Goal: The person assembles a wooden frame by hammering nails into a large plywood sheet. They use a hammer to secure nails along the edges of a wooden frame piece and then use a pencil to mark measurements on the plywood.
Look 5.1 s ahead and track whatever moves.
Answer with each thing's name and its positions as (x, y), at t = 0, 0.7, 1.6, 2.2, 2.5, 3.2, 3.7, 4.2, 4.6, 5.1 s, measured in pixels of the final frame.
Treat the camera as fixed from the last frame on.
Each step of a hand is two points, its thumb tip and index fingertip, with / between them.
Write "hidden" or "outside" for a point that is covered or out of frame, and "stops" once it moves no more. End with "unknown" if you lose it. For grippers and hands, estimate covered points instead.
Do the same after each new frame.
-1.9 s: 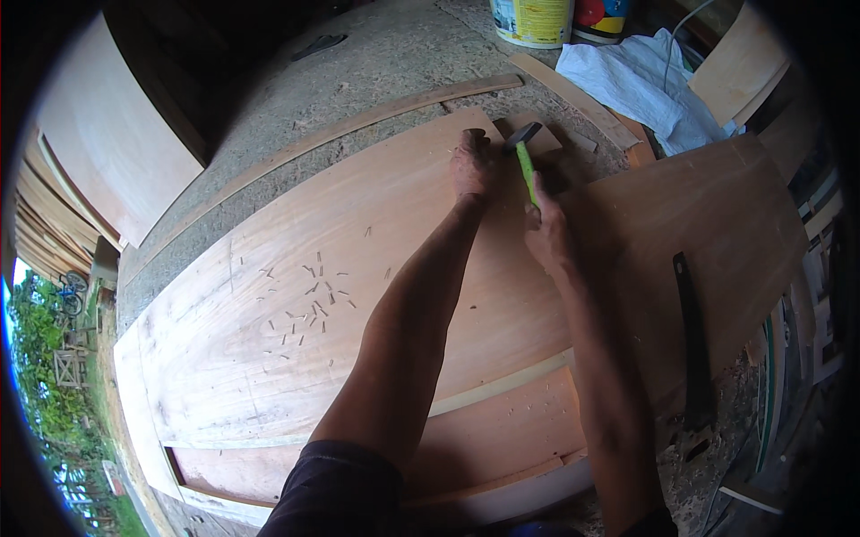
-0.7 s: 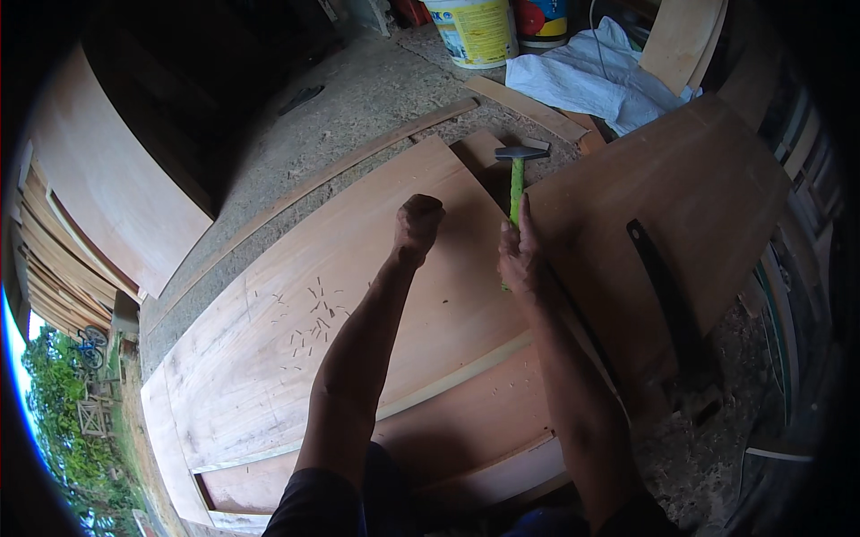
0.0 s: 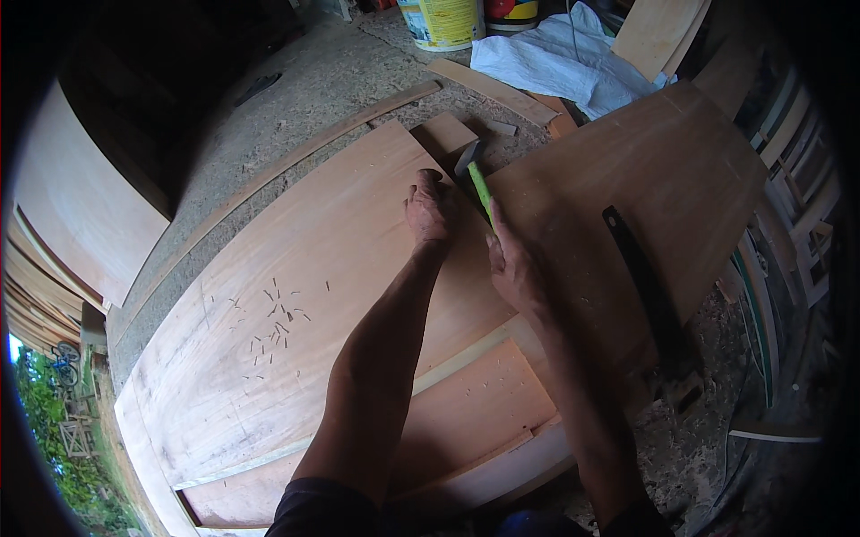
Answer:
hammer with green handle: (480, 185) (474, 165) (458, 154) (476, 162) (475, 222) (503, 256) (558, 250) (586, 251) (525, 253) (517, 242)
left hand: (450, 190)/(440, 178) (454, 188)/(444, 178) (445, 186)/(430, 173) (447, 186)/(434, 173) (425, 217)/(421, 205) (325, 273)/(327, 270) (471, 222)/(472, 218) (475, 228)/(478, 222) (484, 231)/(480, 225) (490, 228)/(480, 223)
right hand: (492, 239)/(495, 197) (494, 235)/(492, 188) (491, 238)/(482, 186) (496, 249)/(486, 189) (504, 282)/(489, 227) (514, 301)/(519, 263) (537, 298)/(563, 262) (554, 297)/(580, 264) (527, 319)/(540, 270) (529, 312)/(538, 261)

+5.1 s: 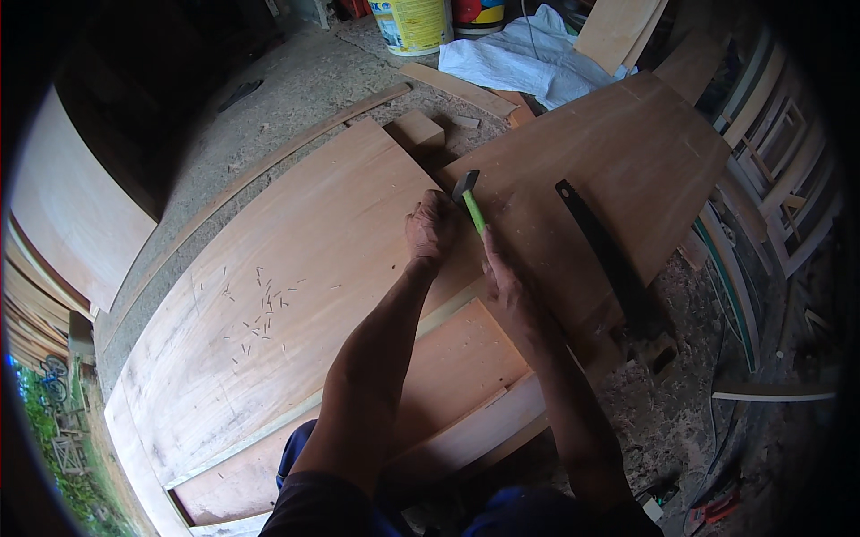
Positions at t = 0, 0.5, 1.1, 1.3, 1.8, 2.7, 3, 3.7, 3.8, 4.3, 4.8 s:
hammer with green handle: (474, 212) (488, 182) (465, 184) (468, 223) (506, 283) (596, 447) (598, 445) hidden hidden hidden hidden
black hand saw: (619, 268) (619, 268) (619, 268) (619, 268) (619, 268) (619, 268) (621, 279) (670, 319) (677, 325) (707, 354) (707, 354)
loose brown plywood sheet: (605, 181) (605, 181) (605, 181) (605, 181) (605, 181) (605, 181) (605, 181) (605, 181) (605, 181) (578, 180) (629, 198)
left hand: (453, 208)/(445, 204) (446, 210)/(435, 198) (442, 206)/(432, 191) (448, 207)/(438, 194) (444, 266)/(441, 234) (275, 362)/(265, 337) (289, 381)/(284, 356) (407, 387)/(412, 359) (389, 406)/(392, 377) (272, 454)/(268, 424) (501, 383)/(499, 396)
right hand: (491, 276)/(495, 229) (490, 258)/(501, 211) (480, 265)/(485, 214) (489, 272)/(489, 222) (514, 323)/(522, 281) (599, 447)/(613, 432) (630, 375)/(652, 347) (659, 337)/(676, 323) (642, 313)/(658, 294) (615, 258)/(613, 253) (651, 256)/(649, 246)

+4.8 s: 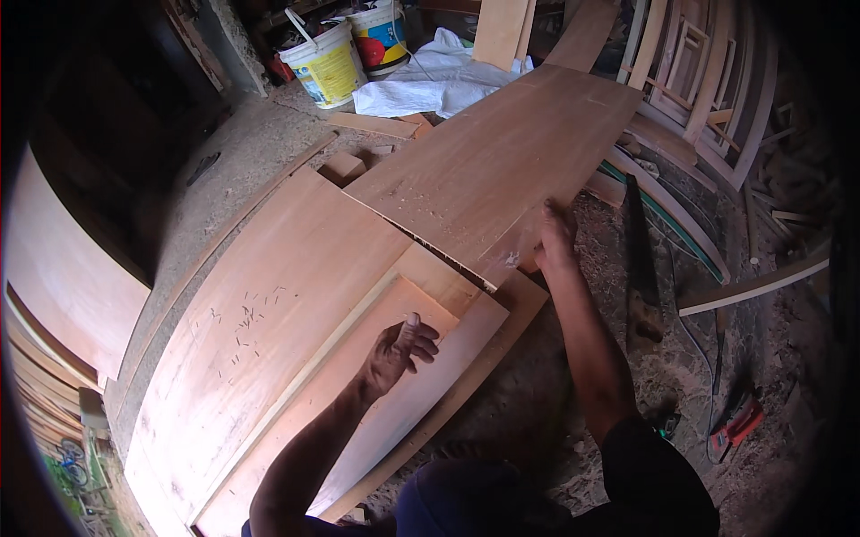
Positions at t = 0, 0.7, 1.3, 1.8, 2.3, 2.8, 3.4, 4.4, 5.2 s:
loose brown plywood sheet: (511, 161) (443, 156) (453, 211) (394, 225) (176, 308) outside (290, 505) (290, 492) (302, 480)
left hand: (413, 316)/(431, 341) (448, 288)/(462, 289) (291, 231)/(270, 227) (203, 220)/(203, 263) (127, 461)/(140, 442) outside outside (249, 516)/(232, 513) (240, 517)/(228, 515)
right hand: (546, 200)/(547, 195) (495, 200)/(492, 190) (505, 376)/(498, 349) (464, 407)/(462, 389) (400, 260)/(394, 215) (179, 412)/(180, 402) (276, 405)/(260, 396) (414, 377)/(399, 353) (633, 476)/(642, 455)

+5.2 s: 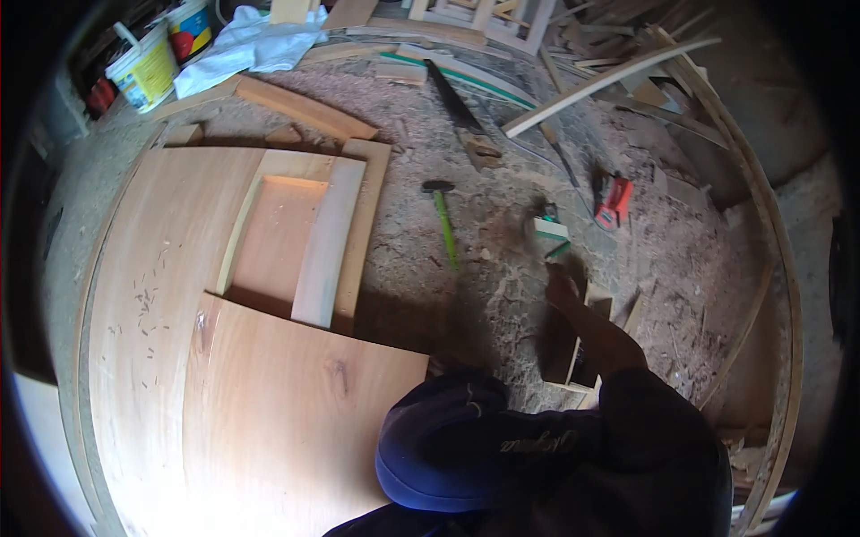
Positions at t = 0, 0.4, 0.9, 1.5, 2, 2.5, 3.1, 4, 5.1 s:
hammer with green handle: (443, 219) (443, 219) (443, 219) (443, 219) (443, 219) (443, 219) (443, 219) (431, 211) (278, 258)
loose brown plywood sheet: (275, 443) (275, 443) (275, 443) (270, 471) (262, 456) (274, 465) (299, 442) (274, 464) (281, 471)
right hand: (543, 283)/(537, 264) (545, 256)/(543, 249) (500, 243)/(498, 239) (225, 304)/(229, 307) (204, 246)/(216, 259) (214, 256)/(207, 272) (233, 276)/(237, 290) (425, 205)/(428, 195) (301, 274)/(279, 239)

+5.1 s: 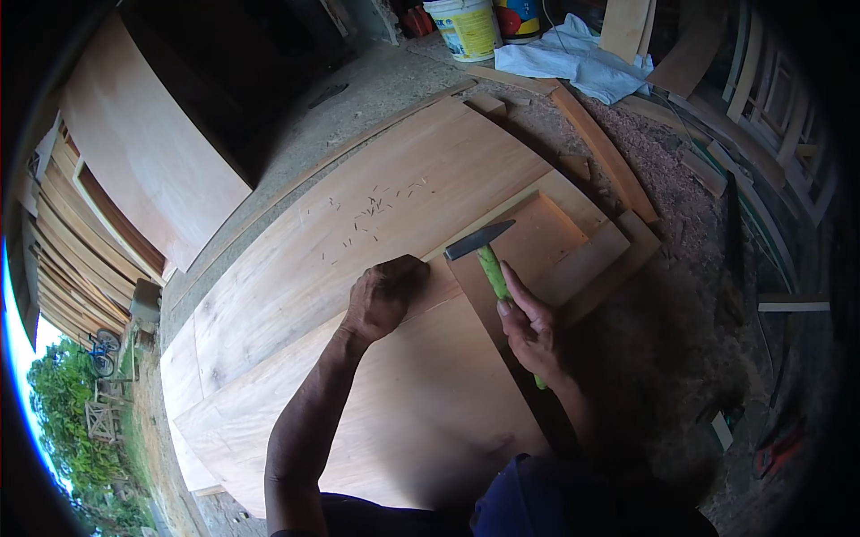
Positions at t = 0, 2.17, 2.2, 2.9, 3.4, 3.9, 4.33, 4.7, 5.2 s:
hammer with green handle: (494, 275) (505, 279) (523, 275) (682, 346) hidden hidden hidden hidden hidden
loose brown plywood sheet: (352, 403) (363, 400) (369, 394) (380, 403) (356, 422) (345, 435) (366, 421) (366, 415) (397, 412)
green pencil: hidden hidden hidden hidden hidden (506, 264) (512, 245) (506, 237) (530, 216)
left hand: (420, 276)/(422, 271) (416, 271)/(414, 272) (419, 269)/(414, 277) (395, 291)/(391, 272) (285, 521)/(281, 529) (306, 531)/(310, 526) (312, 534)/(321, 528) (313, 531)/(323, 524) (253, 470)/(239, 472)
right hand: (506, 301)/(512, 259) (516, 309)/(520, 273) (529, 308)/(536, 272) (643, 392)/(647, 375) (607, 328)/(610, 315) (494, 267)/(492, 250) (504, 246)/(499, 229) (497, 238)/(493, 224) (525, 217)/(521, 205)

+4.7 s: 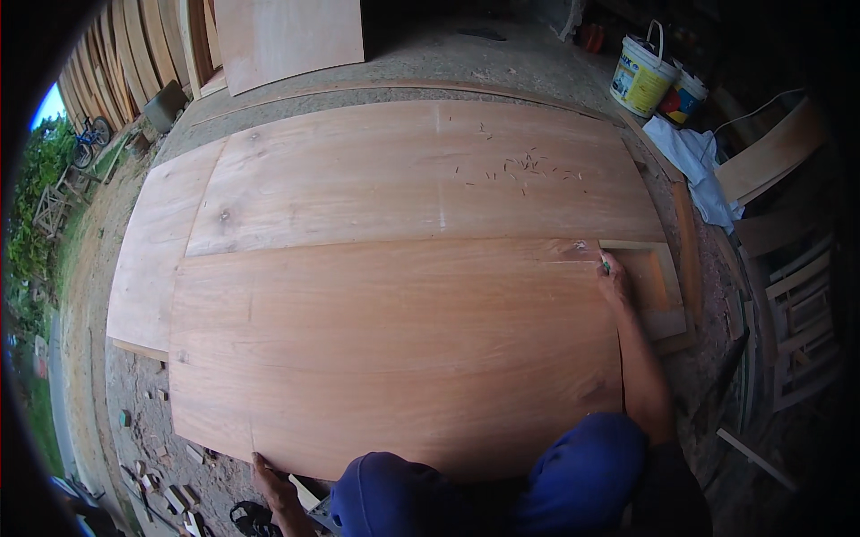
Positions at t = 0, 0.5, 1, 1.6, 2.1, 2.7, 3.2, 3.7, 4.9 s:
loose brown plywood sheet: (396, 352) (382, 353) (348, 355) (368, 354) (354, 355) (280, 373) (262, 369) stops
green pencil: (605, 267) (625, 264) (645, 269) (622, 266) (624, 269) (195, 242) (172, 317) (179, 321) (180, 321)
left hand: (253, 453)/(265, 446) (212, 350)/(190, 343) (223, 270)/(197, 274) (210, 273)/(186, 278) (214, 267)/(190, 271) (220, 265)/(198, 267) (225, 263)/(199, 265) (228, 259)/(203, 264) unknown
right hand: (599, 263)/(600, 250) (622, 262)/(623, 251) (634, 267)/(635, 255) (617, 265)/(619, 256) (626, 270)/(627, 253) (190, 257)/(201, 261) (161, 316)/(161, 315) (173, 339)/(179, 338) (178, 340)/(184, 341)

